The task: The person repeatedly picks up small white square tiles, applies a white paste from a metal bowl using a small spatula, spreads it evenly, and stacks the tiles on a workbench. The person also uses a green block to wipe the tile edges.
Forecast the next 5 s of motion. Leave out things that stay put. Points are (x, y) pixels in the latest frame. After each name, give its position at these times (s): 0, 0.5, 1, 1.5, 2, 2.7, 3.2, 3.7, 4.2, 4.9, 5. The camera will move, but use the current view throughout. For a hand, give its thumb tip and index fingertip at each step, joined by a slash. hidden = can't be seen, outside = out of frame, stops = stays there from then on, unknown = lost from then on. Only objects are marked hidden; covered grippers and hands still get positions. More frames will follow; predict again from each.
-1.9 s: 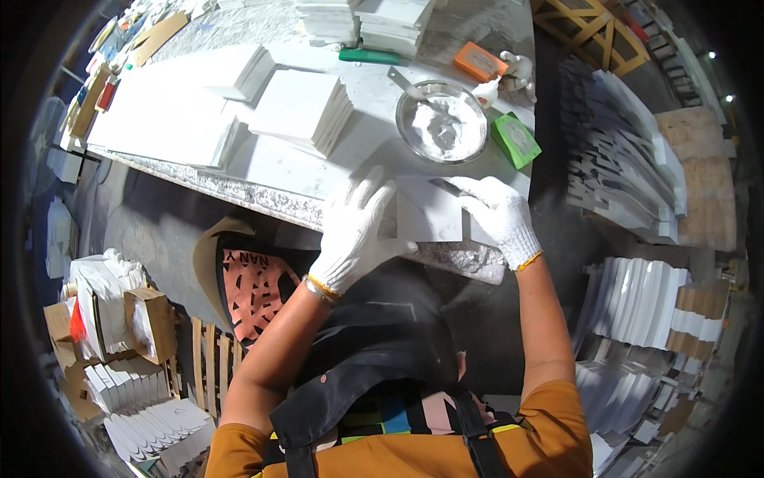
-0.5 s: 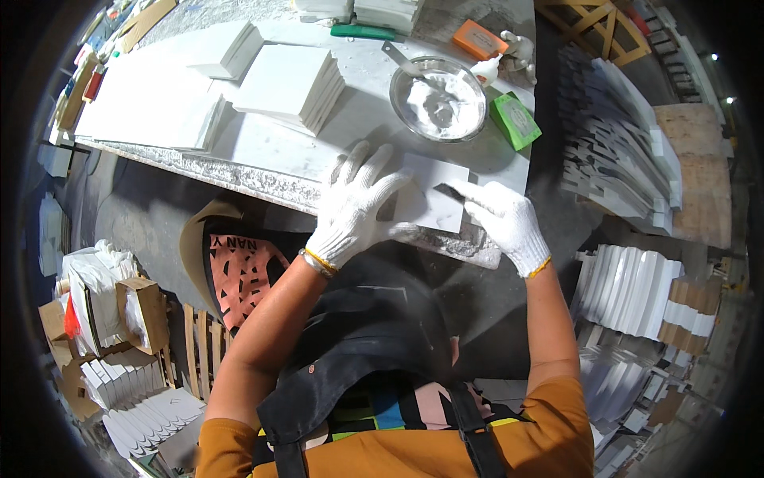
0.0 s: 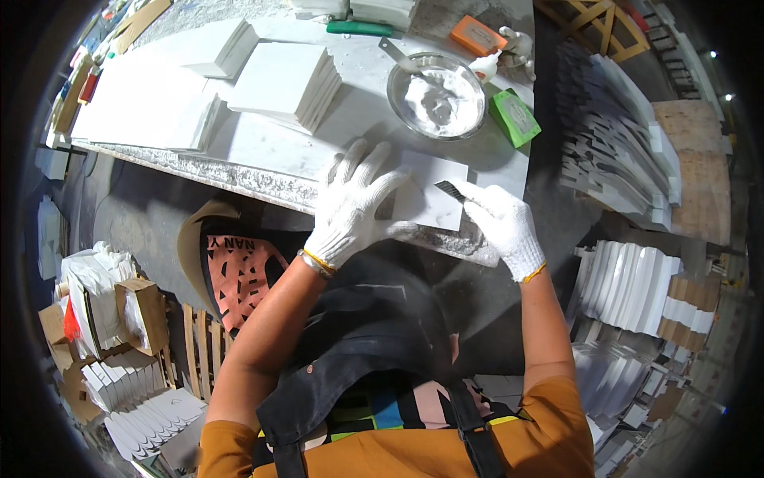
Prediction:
white square tile: (430, 190) (432, 189) (431, 189) (431, 189) (431, 190) (431, 190) (436, 187) (439, 185) (458, 195) (493, 197) (492, 197)
small metal spatula: (455, 192) (444, 217) (454, 212) (438, 217) (446, 211) (458, 202) (428, 228) (443, 181) (458, 129) stops
green block: (513, 117) (513, 117) (513, 117) (513, 117) (513, 117) (513, 117) (513, 117) (513, 117) (518, 126) (527, 216) (522, 227)
left hand: (402, 222)/(405, 171) (407, 222)/(405, 171) (407, 220)/(405, 172) (406, 222)/(405, 170) (398, 265)/(387, 238) (373, 229)/(364, 221) (400, 224)/(396, 201) (425, 226)/(423, 201) (445, 230)/(456, 180) (462, 228)/(485, 190) (466, 228)/(489, 190)
right hand: (469, 209)/(459, 186) (460, 228)/(451, 205) (463, 228)/(460, 202) (446, 235)/(445, 211) (404, 282)/(410, 233) (474, 225)/(471, 207) (451, 241)/(448, 223) (460, 121)/(461, 116) (519, 140)/(535, 116) (524, 225)/(533, 199) (522, 236)/(537, 205)

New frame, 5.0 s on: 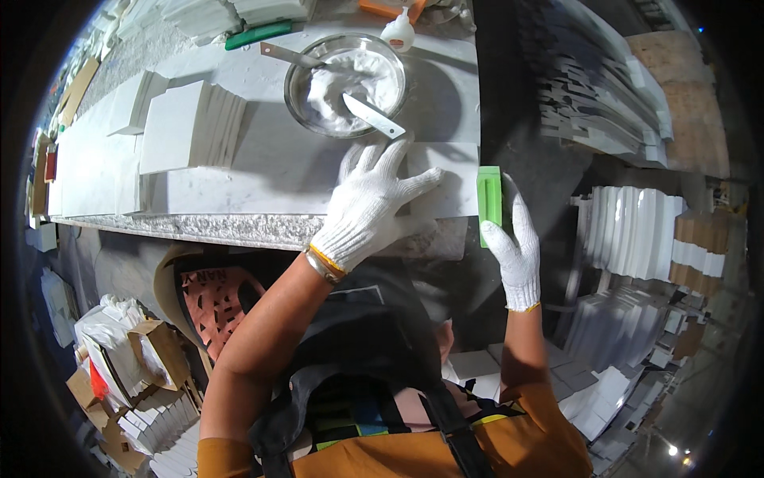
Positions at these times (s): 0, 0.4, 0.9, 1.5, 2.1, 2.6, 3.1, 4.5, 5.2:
white square tile: (444, 179) (451, 178) (450, 177) (452, 176) (447, 178) (449, 176) (450, 177) (444, 176) (459, 242)
green block: (489, 204) (499, 208) (494, 192) (497, 163) (493, 177) (494, 187) (501, 208) (453, 84) (453, 84)
left hand: (420, 220)/(437, 173) (429, 217)/(444, 170) (430, 218)/(442, 170) (427, 216)/(443, 169) (425, 218)/(444, 171) (420, 209)/(445, 169) (422, 212)/(442, 169) (423, 216)/(427, 138) (429, 293)/(417, 193)
right hand: (489, 216)/(503, 176) (492, 219)/(508, 180) (486, 206)/(507, 166) (491, 176)/(505, 144) (486, 193)/(504, 152) (489, 201)/(507, 160) (495, 216)/(502, 179) (468, 204)/(475, 186) (499, 217)/(488, 202)

